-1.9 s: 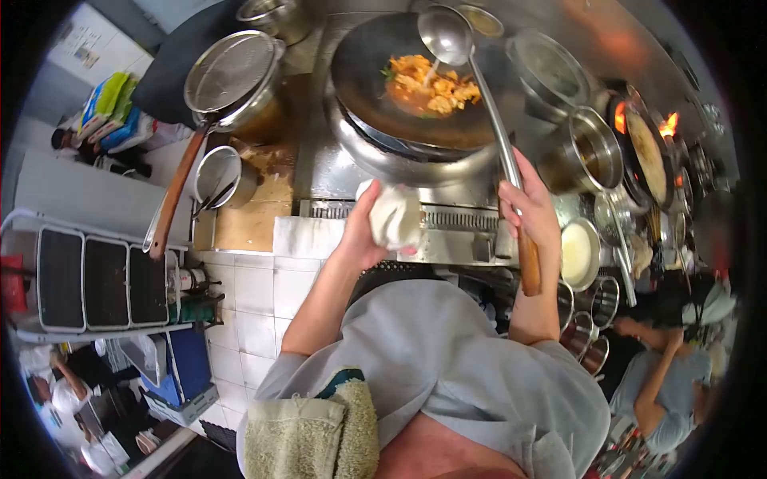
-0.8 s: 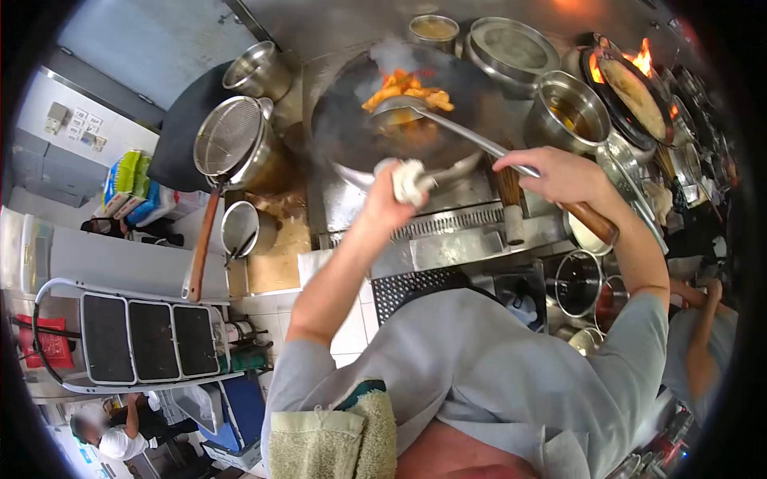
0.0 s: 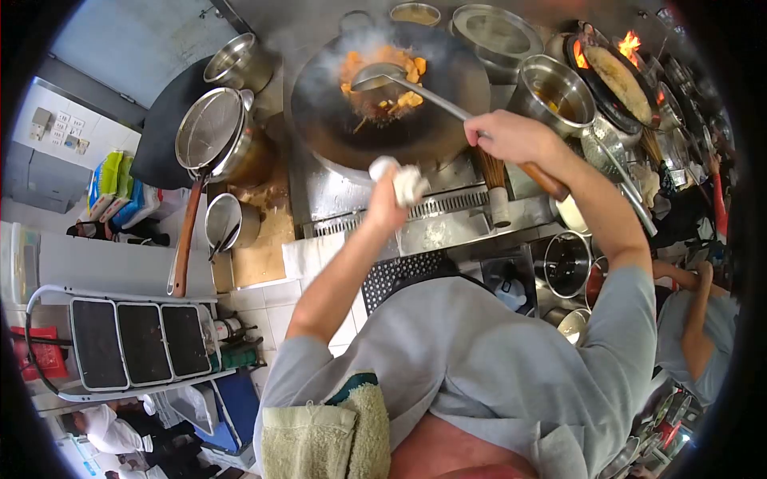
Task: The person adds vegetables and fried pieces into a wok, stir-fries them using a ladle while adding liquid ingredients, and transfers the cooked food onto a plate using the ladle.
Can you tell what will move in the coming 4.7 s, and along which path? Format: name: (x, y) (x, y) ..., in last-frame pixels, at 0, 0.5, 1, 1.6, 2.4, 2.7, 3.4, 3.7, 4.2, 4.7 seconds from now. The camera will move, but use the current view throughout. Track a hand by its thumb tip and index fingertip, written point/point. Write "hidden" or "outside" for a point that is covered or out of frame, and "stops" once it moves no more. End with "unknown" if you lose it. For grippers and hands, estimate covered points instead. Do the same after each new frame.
large black wok: (389, 98) (389, 93) (393, 102) (390, 110) (395, 96) (403, 119) (395, 81) (388, 78) (386, 95) (394, 91)
steel ladle with wooden handle: (455, 111) (479, 144) (453, 138) (463, 139) (489, 167) (479, 135) (597, 136) (590, 137) (475, 160) (462, 142)
folded white cloth: (404, 181) (403, 178) (411, 206) (411, 213) (391, 169) (413, 229) (384, 152) (386, 155) (395, 182) (390, 159)
orange stir-fried pieces with vegetables: (382, 81) (379, 77) (375, 52) (375, 46) (401, 93) (391, 44) (391, 86) (386, 84) (381, 75) (383, 79)
left hand: (392, 164)/(406, 166) (391, 151)/(403, 152) (404, 186)/(411, 180) (398, 185)/(407, 183) (383, 148)/(393, 150) (405, 200)/(415, 199) (376, 134)/(389, 135) (376, 134)/(391, 139) (389, 151)/(395, 150) (382, 145)/(393, 148)
right hand: (485, 142)/(482, 142) (523, 185)/(523, 185) (486, 189)/(482, 189) (492, 183)/(488, 181) (524, 211)/(520, 208) (505, 183)/(500, 179) (583, 162)/(579, 161) (585, 180)/(584, 177) (516, 201)/(510, 200) (480, 177)/(479, 175)

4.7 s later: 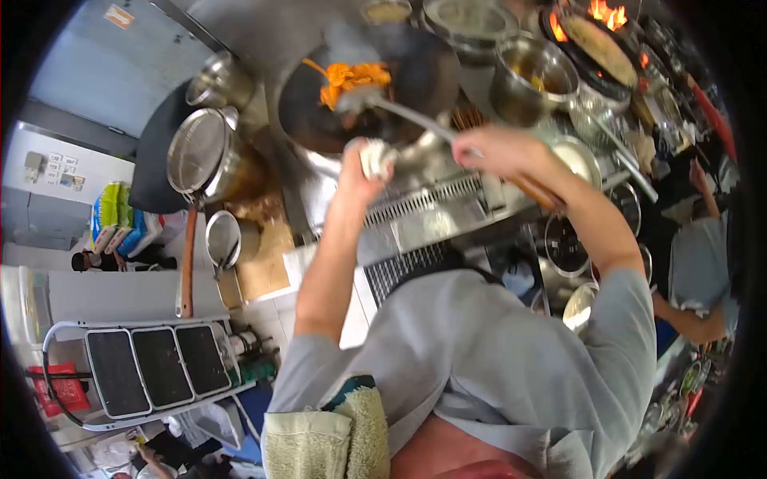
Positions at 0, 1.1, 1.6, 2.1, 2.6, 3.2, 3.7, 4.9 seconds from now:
large black wok: (368, 90) (367, 86) (358, 95) (340, 119) (365, 119) (370, 115) (376, 114) (376, 122)
steel ladle with wooden handle: (441, 132) (440, 125) (448, 158) (454, 177) (382, 209) (423, 150) (444, 151) (440, 165)
folded white cloth: (374, 158) (378, 160) (369, 166) (352, 212) (360, 217) (385, 221) (380, 224) (379, 230)
orange stir-fried pieces with vegetables: (354, 80) (364, 77) (348, 100) (352, 115) (346, 128) (360, 78) (367, 82) (379, 87)
left hand: (365, 145)/(376, 146) (372, 151)/(384, 149) (363, 151)/(371, 154) (343, 189)/(350, 191) (358, 200)/(365, 199) (381, 208)/(387, 204) (379, 211)/(388, 207) (381, 214)/(392, 210)
right hand: (464, 164)/(463, 162) (464, 160)/(463, 160) (470, 193)/(464, 189) (464, 241)/(468, 197) (388, 206)/(381, 215) (463, 175)/(438, 166) (464, 170)/(452, 161) (465, 202)/(448, 180)

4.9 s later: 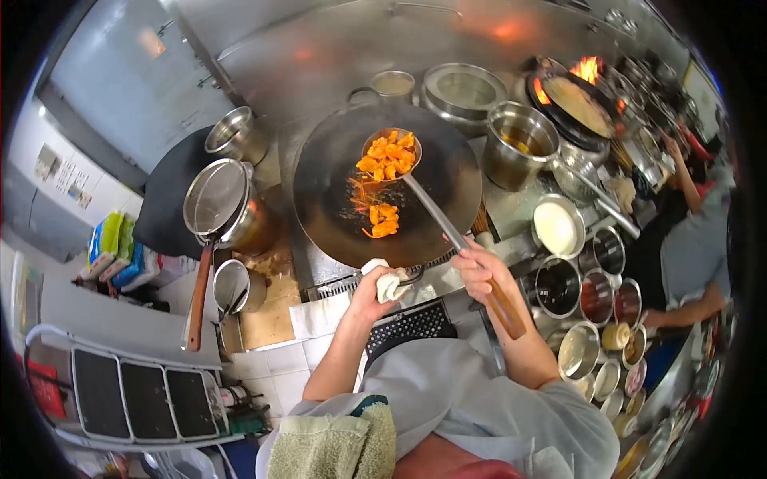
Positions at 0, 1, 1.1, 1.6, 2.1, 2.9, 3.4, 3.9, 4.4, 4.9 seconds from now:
large black wok: (387, 187) (498, 440) (497, 456) (468, 427) (446, 419) (442, 432) (422, 436) (416, 425) (421, 432) (443, 455)
steel ladle with wooden handle: (443, 223) outside outside outside outside outside outside outside outside outside
folded white cloth: (387, 284) (387, 435) (390, 448) (351, 444) (340, 443) (340, 444) (337, 446) (350, 443) (357, 447) (346, 456)
orange stir-fried pieces with vegetables: (387, 157) outside outside outside stops
left hand: (389, 269)/(399, 266) (394, 435)/(407, 435) (396, 449)/(409, 450) (359, 446)/(369, 441) (347, 444)/(360, 436) (347, 444)/(356, 441) (345, 445)/(350, 443) (358, 441)/(362, 441) (363, 445)/(367, 448) (355, 456)/(361, 456)
right hand: (465, 253)/(450, 236) outside outside outside outside outside outside outside outside outside

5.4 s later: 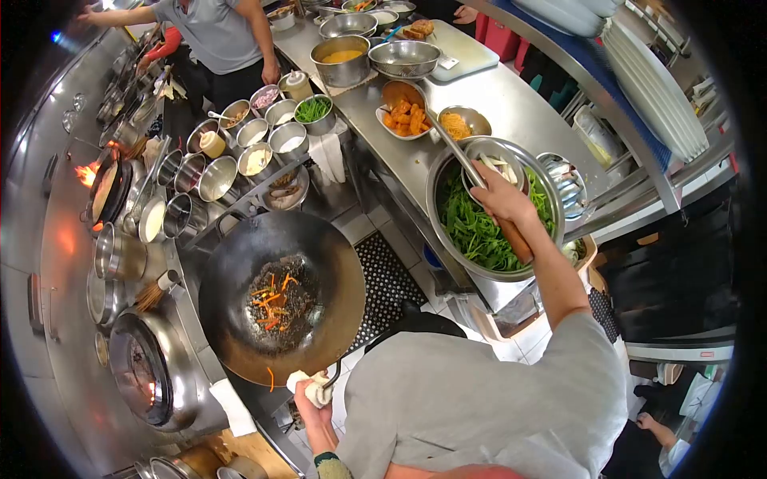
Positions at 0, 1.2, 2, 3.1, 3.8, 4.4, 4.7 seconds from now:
large black wok: (282, 298) (273, 321) (277, 328) (279, 332) (282, 331) (278, 328) (289, 326)
steel ladle with wooden handle: (463, 160) (341, 340) (343, 333) (336, 357) (332, 309) (335, 331) (333, 355)
folded white cloth: (313, 388) (312, 384) (316, 389) (317, 399) (320, 403) (327, 379) (326, 372)
left hand: (308, 380)/(312, 373) (305, 375)/(308, 371) (308, 383)/(313, 375) (308, 391)/(315, 384) (313, 395)/(317, 387) (316, 373)/(318, 368) (316, 364)/(320, 362)
right hand: (476, 192)/(472, 165) (391, 359)/(375, 338) (389, 350)/(367, 328) (395, 367)/(370, 346) (367, 330)/(345, 306) (365, 345)/(350, 327) (363, 354)/(350, 350)

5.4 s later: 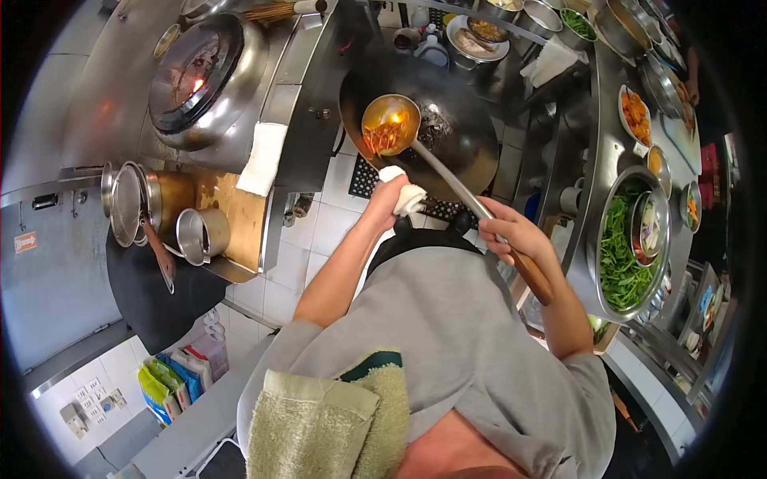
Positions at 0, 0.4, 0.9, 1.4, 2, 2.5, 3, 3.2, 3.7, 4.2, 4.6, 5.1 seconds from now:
large black wok: (419, 129) (428, 130) (419, 121) (416, 116) (533, 102) (355, 0) (204, 16) (200, 36) outside stops
steel ladle with wooden handle: (460, 189) (491, 176) (454, 185) (491, 181) (577, 170) (668, 194) (654, 159) (650, 149) (642, 145) (643, 143) (632, 141) (631, 142)
folded white cloth: (406, 195) (383, 206) (409, 197) (394, 210) (377, 201) (260, 159) (183, 95) (191, 87) (478, 45) (614, 149) (620, 172) (621, 144)
left hand: (408, 181)/(411, 182) (387, 191)/(394, 192) (408, 183)/(411, 182) (395, 195)/(398, 193) (373, 174)/(387, 180) (248, 137)/(262, 132) (182, 84)/(189, 84) (182, 82)/(190, 76) (483, 34)/(488, 39) (625, 149)/(628, 159) (625, 166)/(628, 172) (628, 145)/(632, 147)
right hand: (485, 224)/(473, 197) (519, 207)/(506, 193) (482, 217)/(466, 198) (507, 223)/(501, 196) (616, 248)/(593, 216) (656, 228)/(666, 211) (634, 186)/(651, 181) (627, 173)/(646, 171) (616, 166)/(639, 167) (603, 158)/(626, 166) (591, 138)/(612, 153) (587, 134)/(609, 150)

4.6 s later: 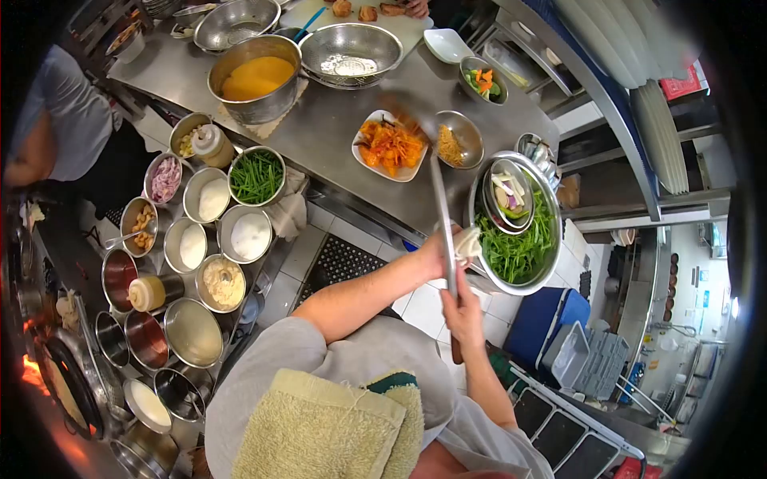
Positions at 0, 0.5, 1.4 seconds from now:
steel ladle with wooden handle: (442, 213) (441, 213) (493, 225)
folded white cloth: (466, 244) (441, 231) (328, 311)
left hand: (458, 227)/(468, 232) (439, 213)/(448, 218) (319, 297)/(325, 292)
right hand: (442, 295)/(456, 265) (435, 296)/(451, 266) (527, 282)/(502, 262)

